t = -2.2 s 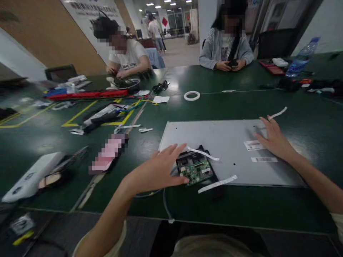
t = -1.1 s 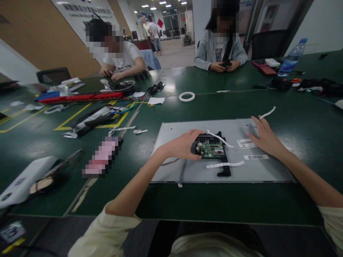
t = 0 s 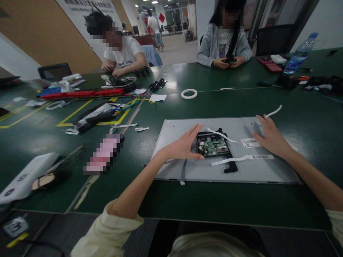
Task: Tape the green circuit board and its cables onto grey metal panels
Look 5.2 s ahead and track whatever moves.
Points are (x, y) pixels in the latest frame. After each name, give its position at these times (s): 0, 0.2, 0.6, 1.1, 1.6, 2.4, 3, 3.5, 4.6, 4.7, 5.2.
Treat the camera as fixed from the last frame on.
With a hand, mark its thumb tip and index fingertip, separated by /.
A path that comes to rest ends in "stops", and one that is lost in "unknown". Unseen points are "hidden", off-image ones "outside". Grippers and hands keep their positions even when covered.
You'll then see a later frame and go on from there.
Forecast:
green circuit board in black frame: (214, 146) (214, 146) (214, 146) (214, 146) (214, 146) (215, 144) (215, 142) (215, 142) (214, 142) (214, 142) (209, 141)
grey cable bundle: (185, 164) (186, 161) (186, 155) (187, 153) (185, 155) (182, 159) stops
white tape strip: (274, 113) (273, 112) (272, 113) (272, 113) (271, 113) (272, 113) (271, 112) hidden (254, 121) (249, 124) (216, 140)
left hand: (203, 160)/(203, 126) (193, 150)/(193, 134) (187, 158)/(183, 159) (188, 155)/(184, 158) (187, 148)/(185, 150) (206, 158)/(206, 129) (206, 155)/(207, 127) (206, 155)/(207, 127) (205, 155)/(206, 128) (206, 155)/(206, 129) (202, 140)/(207, 133)

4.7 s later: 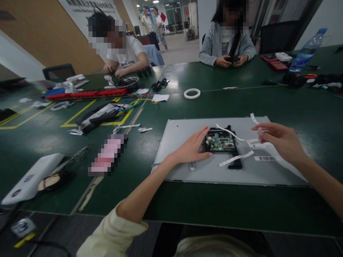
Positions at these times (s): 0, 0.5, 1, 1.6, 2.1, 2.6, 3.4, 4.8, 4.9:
white tape strip: (257, 124) (222, 142) (199, 143) (196, 144) (193, 146) (193, 145) (195, 146) (198, 148) (198, 148)
left hand: (212, 156)/(212, 129) (208, 140)/(213, 134) (195, 132)/(196, 136) (196, 136)/(195, 138) (195, 140)/(194, 141) (196, 142)/(195, 140) (193, 135)/(190, 127) (191, 133)/(189, 125) (190, 132)/(189, 125)
right hand: (258, 134)/(254, 127) (234, 156)/(222, 145) (217, 158)/(204, 145) (209, 161)/(200, 156) (204, 169)/(195, 160) (200, 174)/(194, 158) (203, 175)/(197, 166) (241, 133)/(239, 129) (241, 132)/(239, 129)

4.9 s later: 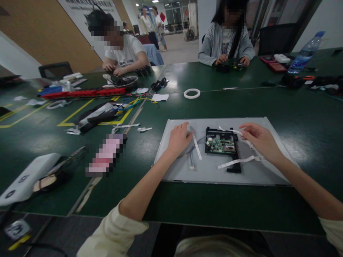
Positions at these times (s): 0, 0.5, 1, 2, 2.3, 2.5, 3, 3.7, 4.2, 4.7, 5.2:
left hand: (190, 132)/(189, 125) (215, 155)/(222, 139) (215, 154)/(220, 136) (223, 116)/(223, 119) (222, 120)/(223, 120) (221, 122)/(222, 124) (220, 120)/(221, 120) (218, 123)/(219, 125) (215, 124)/(217, 117) (216, 121)/(220, 118) (219, 126)/(223, 126)
right hand: (241, 133)/(239, 129) (244, 129)/(242, 127) (243, 131)/(240, 128) (240, 133)/(238, 132) (239, 135)/(239, 133) (239, 136)/(239, 132) (240, 136)/(238, 134) (239, 137)/(235, 137) (239, 139)/(238, 136) (245, 139)/(241, 138) (242, 139)/(234, 138)

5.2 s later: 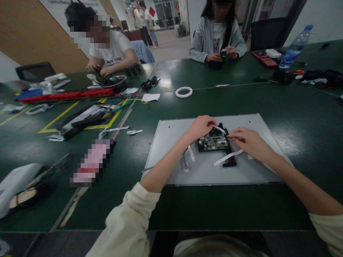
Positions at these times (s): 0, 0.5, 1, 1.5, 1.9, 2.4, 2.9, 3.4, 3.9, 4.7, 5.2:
white tape strip: (221, 129) (221, 130) (225, 129) (230, 129) (232, 130) (228, 131) (223, 131) (224, 132) (225, 132) (225, 132) (222, 131)
white tape strip: (229, 156) (229, 156) (229, 156) (229, 156) (229, 156) (229, 156) (229, 156) (229, 156) (229, 156) (230, 156) (233, 147)
left hand: (211, 126)/(216, 126) (212, 127)/(217, 127) (212, 127)/(216, 127) (226, 131)/(230, 127) (230, 133)/(230, 136) (220, 129)/(219, 131) (209, 126)/(212, 129) (212, 134)/(220, 131) (212, 135)/(220, 129) (213, 134)/(221, 123) (234, 152)/(234, 156)
right hand: (235, 139)/(227, 138) (232, 144)/(228, 139) (238, 134)/(234, 135) (237, 132)/(234, 131) (236, 127)/(233, 129) (233, 133)/(235, 131) (234, 139)/(231, 136) (234, 140)/(228, 139) (241, 139)/(236, 143) (243, 151)/(243, 152) (246, 146)/(242, 144)

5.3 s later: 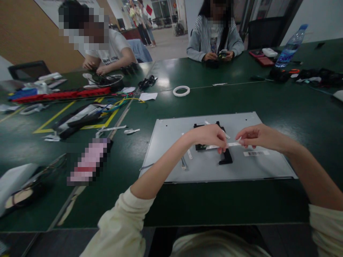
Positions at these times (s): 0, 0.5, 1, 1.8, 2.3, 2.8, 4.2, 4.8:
grey metal panel: (214, 146) (214, 146) (214, 146) (214, 146) (214, 146) (214, 146) (218, 150) (224, 151)
white tape strip: (228, 145) (227, 152) (227, 154) (223, 155) (225, 154) (224, 154) (226, 158) (226, 158)
left hand: (227, 147)/(225, 153) (221, 152)/(218, 161) (218, 157)/(212, 159) (213, 156)/(210, 158) (214, 154)/(210, 157) (215, 155)/(210, 156) (222, 173)/(216, 173) (228, 187)/(222, 185)
right hand: (240, 144)/(236, 142) (239, 151)/(237, 151) (239, 152)/(237, 151) (241, 153)/(230, 153) (242, 150)/(236, 149) (231, 151)/(238, 153) (246, 151)/(239, 137) (253, 189)/(240, 160)

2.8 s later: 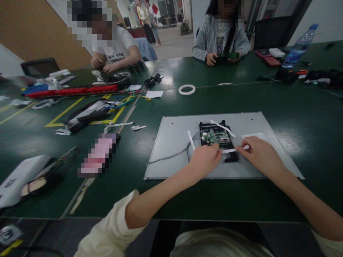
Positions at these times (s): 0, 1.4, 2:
grey metal panel: (219, 144) (223, 147) (230, 148)
left hand: (221, 151)/(216, 153) (228, 169)/(222, 169) (234, 183)/(227, 180)
right hand: (237, 149)/(244, 150) (252, 149)/(245, 135) (258, 186)/(246, 158)

